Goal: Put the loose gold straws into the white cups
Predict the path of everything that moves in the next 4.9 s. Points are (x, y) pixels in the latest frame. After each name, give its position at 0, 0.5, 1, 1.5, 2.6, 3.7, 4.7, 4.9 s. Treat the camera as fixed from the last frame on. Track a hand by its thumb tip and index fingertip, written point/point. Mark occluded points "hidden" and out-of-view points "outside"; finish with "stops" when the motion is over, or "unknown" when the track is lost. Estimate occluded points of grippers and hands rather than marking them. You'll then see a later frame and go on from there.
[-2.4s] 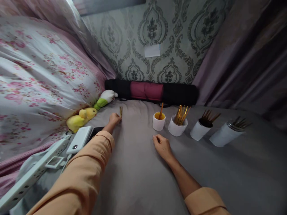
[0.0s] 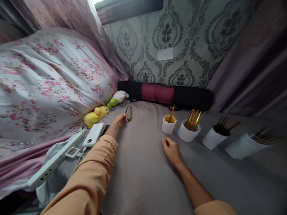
thin gold straw: (126, 111) (130, 112) (139, 116) (146, 124) (161, 123) (168, 135) (172, 134) (173, 135)
left hand: (127, 114)/(128, 114) (132, 117)/(132, 115) (143, 125)/(142, 122) (150, 134)/(151, 131) (153, 142)/(156, 137) (152, 144)/(157, 139) (158, 149)/(159, 143) (157, 146)/(160, 144)
right hand: (163, 139)/(162, 144) (163, 139)/(162, 144) (162, 139)/(162, 144) (162, 139)/(161, 143) (167, 136)/(164, 135) (167, 137)/(164, 135) (170, 136)/(168, 135) (170, 135)/(168, 136)

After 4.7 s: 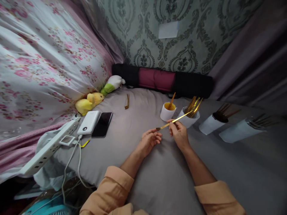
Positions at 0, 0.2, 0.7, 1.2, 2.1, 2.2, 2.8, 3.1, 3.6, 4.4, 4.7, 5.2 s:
thin gold straw: (173, 121) (174, 122) (173, 124) (173, 124) (170, 124) (168, 123) (158, 122) (167, 126) (175, 128) (178, 127) (178, 126) (183, 114)
left hand: (158, 136)/(159, 130) (157, 133)/(159, 131) (162, 137)/(165, 135) (165, 140)/(166, 138) (166, 141)/(167, 138) (166, 141)/(167, 138) (165, 139)/(166, 137) (167, 141)/(167, 138) (169, 146)/(168, 143) (169, 144)/(168, 142) (166, 140)/(166, 139) (161, 136)/(163, 135)
right hand: (171, 123)/(168, 122) (171, 122)/(168, 123) (173, 125)/(169, 124) (172, 126)/(169, 127) (175, 117)/(171, 120) (174, 117)/(171, 120) (166, 121)/(164, 123) (170, 118)/(167, 122) (186, 111)/(178, 115) (188, 111)/(184, 115) (189, 109)/(186, 113) (201, 94)/(197, 100)

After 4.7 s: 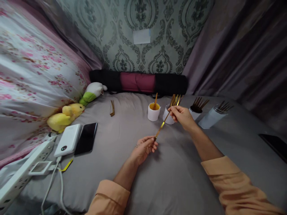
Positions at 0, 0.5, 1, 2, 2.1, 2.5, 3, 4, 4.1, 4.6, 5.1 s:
thin gold straw: (164, 123) (166, 111) (166, 96) (158, 101) (158, 101) (157, 102) (156, 101) (155, 103) (155, 102) (156, 103) (156, 101)
left hand: (155, 139)/(156, 138) (150, 136)/(152, 134) (146, 134)/(150, 133) (131, 128)/(144, 124) (130, 128)/(143, 123) (131, 127)/(144, 123) (131, 127)/(144, 123) (132, 127)/(144, 123) (132, 127)/(144, 123) (132, 128)/(144, 124) (132, 128)/(142, 125)
right hand: (171, 107)/(168, 110) (177, 92)/(175, 97) (180, 76)/(178, 82) (162, 88)/(160, 92) (160, 90)/(159, 93) (160, 93)/(158, 96) (161, 91)/(158, 94) (157, 94)/(155, 97) (157, 95)/(155, 97) (158, 98)/(155, 100) (162, 96)/(159, 96)

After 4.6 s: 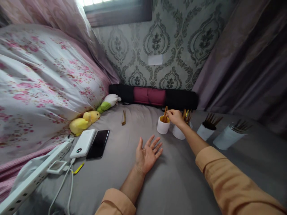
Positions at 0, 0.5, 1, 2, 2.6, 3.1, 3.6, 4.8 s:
left hand: (143, 138)/(154, 136) (142, 138)/(152, 137) (140, 138)/(149, 135) (149, 140)/(151, 140) (143, 133)/(143, 133) (126, 125)/(126, 126) (119, 122)/(119, 122) (126, 122)/(125, 123)
right hand: (168, 112)/(165, 113) (172, 110)/(169, 110) (164, 123)/(162, 125) (160, 138)/(159, 143) stops

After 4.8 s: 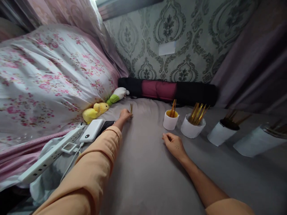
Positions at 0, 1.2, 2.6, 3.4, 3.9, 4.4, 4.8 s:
thin gold straw: (131, 110) (131, 110) hidden (133, 110) (136, 111) (143, 119) (147, 123)

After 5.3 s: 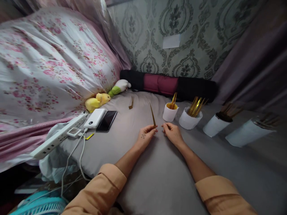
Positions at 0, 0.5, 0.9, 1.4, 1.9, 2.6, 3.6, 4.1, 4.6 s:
thin gold straw: (153, 115) (156, 114) (160, 112) (163, 118) (167, 119) (166, 122) (167, 122) stops
left hand: (157, 130)/(159, 126) (156, 131)/(159, 128) (154, 131)/(158, 127) (153, 131)/(157, 127) (152, 133)/(157, 129) (153, 132)/(157, 130) (157, 130)/(160, 131) (160, 134)/(162, 133) (160, 134)/(162, 133)
right hand: (164, 124)/(161, 126) (164, 124)/(161, 126) (163, 123)/(161, 124) (165, 123)/(162, 122) (165, 123)/(162, 122) (164, 122)/(162, 123) (169, 119)/(166, 123) (169, 120)/(166, 124) (172, 118)/(167, 120)

